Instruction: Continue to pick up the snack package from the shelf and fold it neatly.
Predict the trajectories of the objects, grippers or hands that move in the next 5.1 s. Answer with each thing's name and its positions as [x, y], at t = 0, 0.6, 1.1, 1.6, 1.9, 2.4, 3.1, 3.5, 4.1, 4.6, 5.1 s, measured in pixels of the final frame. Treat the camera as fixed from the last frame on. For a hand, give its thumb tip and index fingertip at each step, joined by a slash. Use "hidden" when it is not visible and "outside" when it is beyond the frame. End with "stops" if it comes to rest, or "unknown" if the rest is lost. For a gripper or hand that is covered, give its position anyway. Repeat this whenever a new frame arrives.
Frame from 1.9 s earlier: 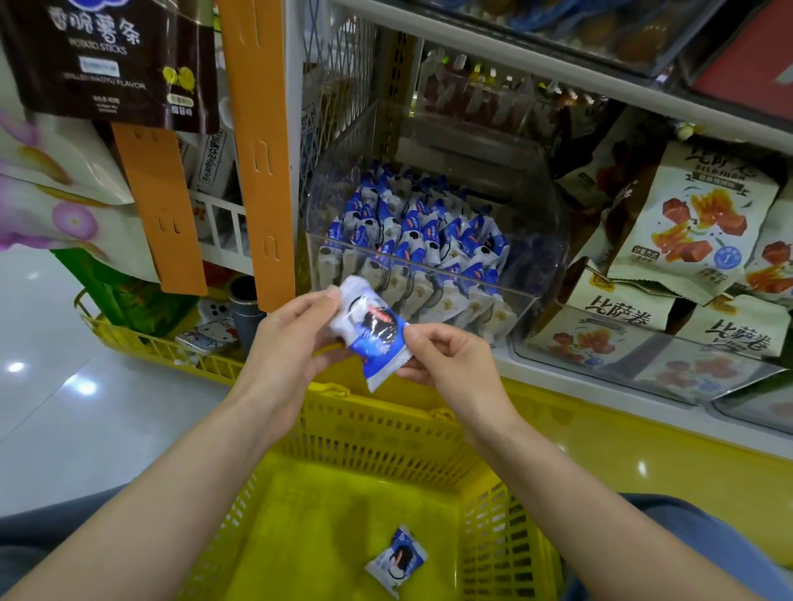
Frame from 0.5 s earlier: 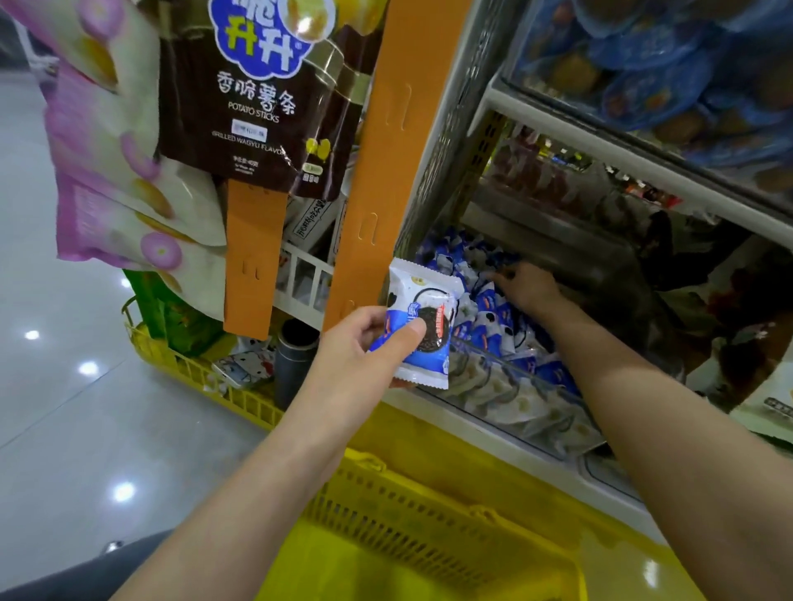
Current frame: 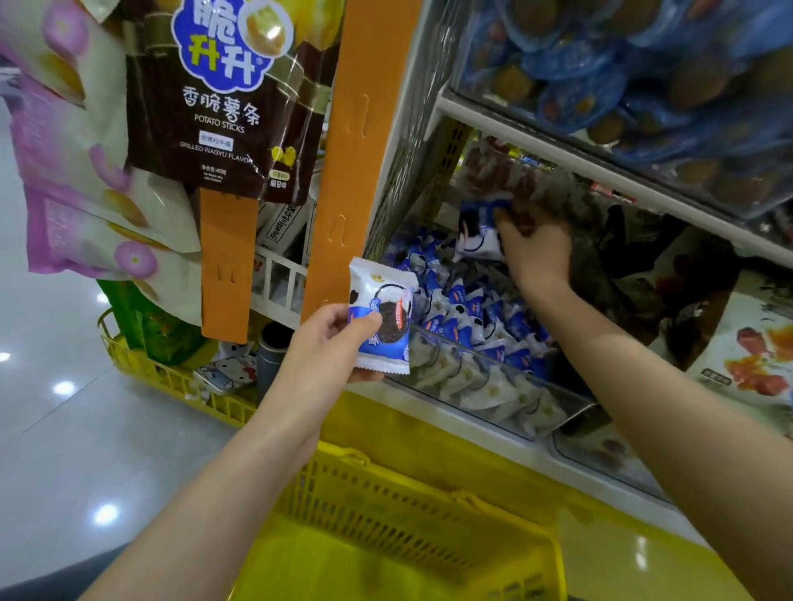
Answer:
blue and white cookie packet: [382, 317] [408, 304] [446, 316] [443, 365] [489, 246] [467, 269] hidden hidden hidden hidden hidden
blue and white cookie packet: [483, 230] [387, 348] [373, 341] [358, 331] [368, 327] [376, 327] [389, 340] [417, 391] [424, 455] [453, 401] [432, 449]
left hand: [376, 310]/[383, 307] [414, 346]/[416, 325] [398, 331]/[407, 314] [381, 318]/[375, 307] [386, 312]/[378, 305] [390, 309]/[381, 309] [399, 322]/[392, 315] [433, 388]/[425, 354] [430, 404]/[419, 419] [442, 421]/[432, 399] [426, 404]/[428, 433]
right hand: [498, 209]/[495, 213] [422, 315]/[412, 332] [463, 299]/[447, 297] [431, 344]/[420, 358] [492, 229]/[491, 242] [453, 268]/[470, 266] [459, 234]/[451, 250] [440, 356]/[429, 362] [440, 426]/[443, 433] [480, 409]/[476, 409] [430, 442]/[430, 419]

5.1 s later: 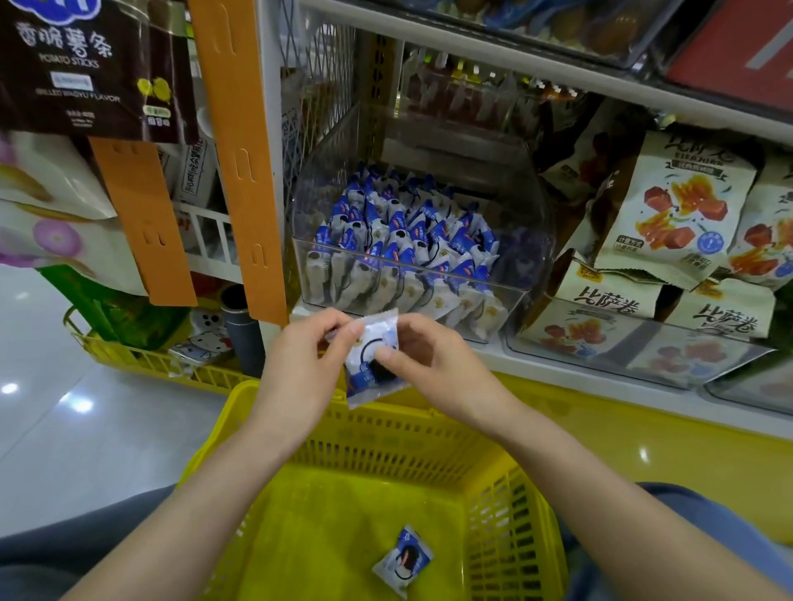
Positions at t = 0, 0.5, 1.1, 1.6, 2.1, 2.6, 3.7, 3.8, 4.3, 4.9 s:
blue and white cookie packet: [374, 358] [389, 378] [357, 313] [388, 333] [384, 349] [379, 347] [375, 339] [372, 338] [374, 303] [315, 252]
left hand: [360, 319]/[365, 343] [378, 326]/[382, 339] [349, 307]/[369, 309] [386, 341]/[374, 308] [359, 339]/[367, 323] [379, 336]/[366, 320] [346, 312]/[369, 326] [336, 305]/[367, 321] [360, 291]/[375, 299] [309, 241]/[309, 230]
right hand: [371, 352]/[373, 334] [392, 323]/[390, 328] [380, 337]/[375, 337] [391, 322]/[379, 333] [374, 344]/[380, 347] [371, 353]/[384, 347] [359, 357]/[386, 321] [386, 327]/[391, 313] [396, 323]/[385, 310] [426, 194]/[432, 184]

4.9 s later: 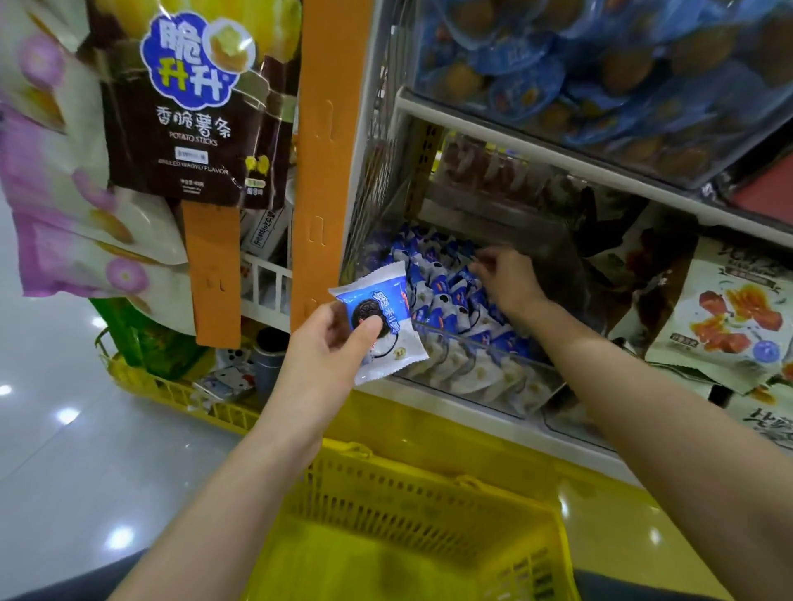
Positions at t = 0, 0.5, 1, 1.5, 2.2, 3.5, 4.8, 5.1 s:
blue and white cookie packet: [380, 322] [386, 328] [385, 356] [422, 324] [463, 249] hidden hidden hidden
blue and white cookie packet: hidden [472, 270] [437, 298] [389, 365] [372, 336] [401, 358] [441, 384] [441, 411]
left hand: [375, 311]/[377, 301] [381, 314]/[376, 302] [376, 333]/[384, 336] [424, 348]/[416, 322] [392, 318]/[387, 309] [420, 342]/[415, 330] [438, 387]/[424, 373] [421, 372]/[435, 378]
right hand: [471, 263]/[475, 253] [462, 268]/[475, 270] [448, 275]/[448, 265] [426, 337]/[417, 324] [466, 252]/[472, 258] [464, 242]/[448, 245] [467, 400]/[469, 383] [432, 452]/[432, 410]

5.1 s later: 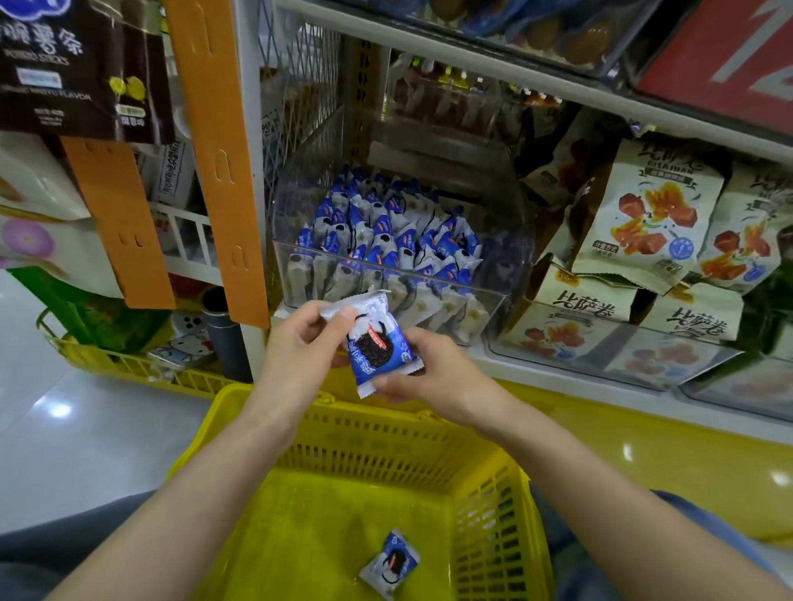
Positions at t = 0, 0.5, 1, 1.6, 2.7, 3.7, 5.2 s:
blue and white cookie packet: [374, 342] [374, 382] [371, 387] [363, 323] [371, 328] [368, 342] [351, 273]
left hand: [348, 305]/[364, 310] [378, 331]/[362, 354] [367, 322]/[367, 352] [344, 303]/[367, 313] [353, 330]/[365, 296] [345, 324]/[360, 342] [342, 271]/[340, 253]
right hand: [369, 382]/[370, 344] [375, 331]/[377, 336] [370, 341]/[372, 346] [369, 347]/[371, 341] [373, 328]/[372, 297] [366, 337]/[374, 320] [383, 245]/[374, 233]

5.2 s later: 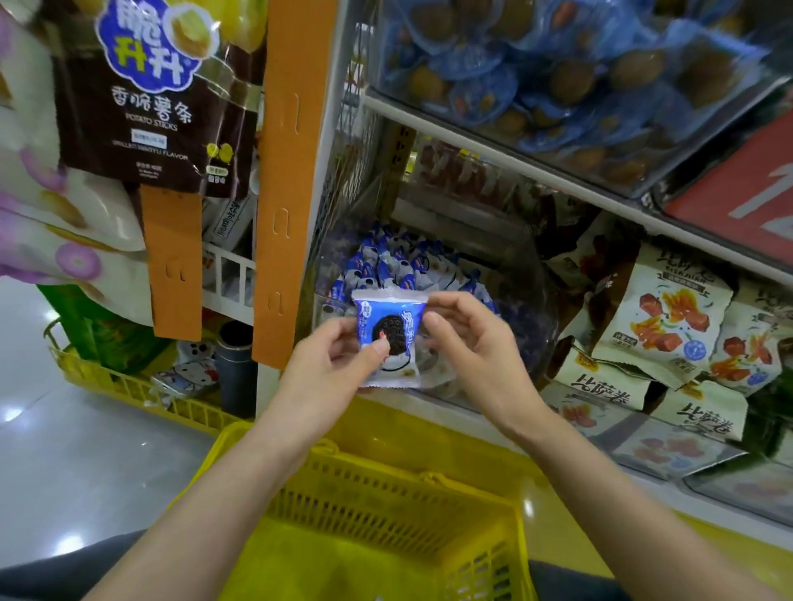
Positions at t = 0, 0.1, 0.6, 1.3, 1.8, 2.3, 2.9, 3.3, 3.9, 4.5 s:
blue and white cookie packet: [390, 337] [377, 314] [360, 266] [362, 283] [367, 280] [390, 296] [385, 309] [425, 269] [457, 272] [443, 276]
blue and white cookie packet: hidden hidden hidden hidden [478, 273] [433, 287] [346, 317] [355, 325] stops
left hand: [385, 336]/[383, 317] [374, 312]/[370, 298] [357, 264]/[353, 251] [359, 277]/[355, 262] [364, 278]/[359, 264] [380, 293]/[375, 288] [390, 306]/[364, 292] [355, 293]/[346, 290] [344, 295]/[340, 287] [346, 296]/[340, 287]
right hand: [424, 315]/[416, 302] [441, 274]/[436, 262] [485, 275]/[487, 283] [477, 283]/[483, 291] [479, 252]/[481, 265] [423, 273]/[416, 289] [386, 323]/[382, 292] [424, 278]/[427, 264] [443, 271]/[456, 258] [438, 267]/[446, 269]

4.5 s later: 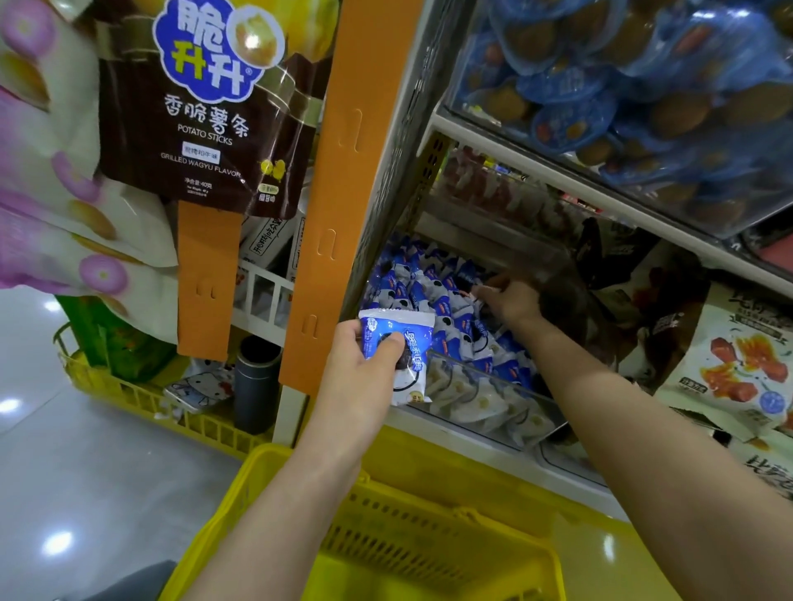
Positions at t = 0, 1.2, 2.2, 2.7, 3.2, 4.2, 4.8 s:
blue and white cookie packet: [398, 356] [452, 468] [474, 437] [466, 473] [458, 504] [446, 405] [482, 441]
left hand: [394, 325]/[386, 315] [458, 410]/[455, 430] [447, 422]/[447, 417] [462, 466]/[462, 469] [461, 449]/[468, 449] [454, 404]/[437, 383] [502, 466]/[487, 421]
right hand: [472, 288]/[479, 290] [464, 426]/[463, 438] [487, 440]/[493, 434] [445, 494]/[449, 426] [464, 454]/[468, 461] [472, 464]/[471, 432] [485, 436]/[483, 436]

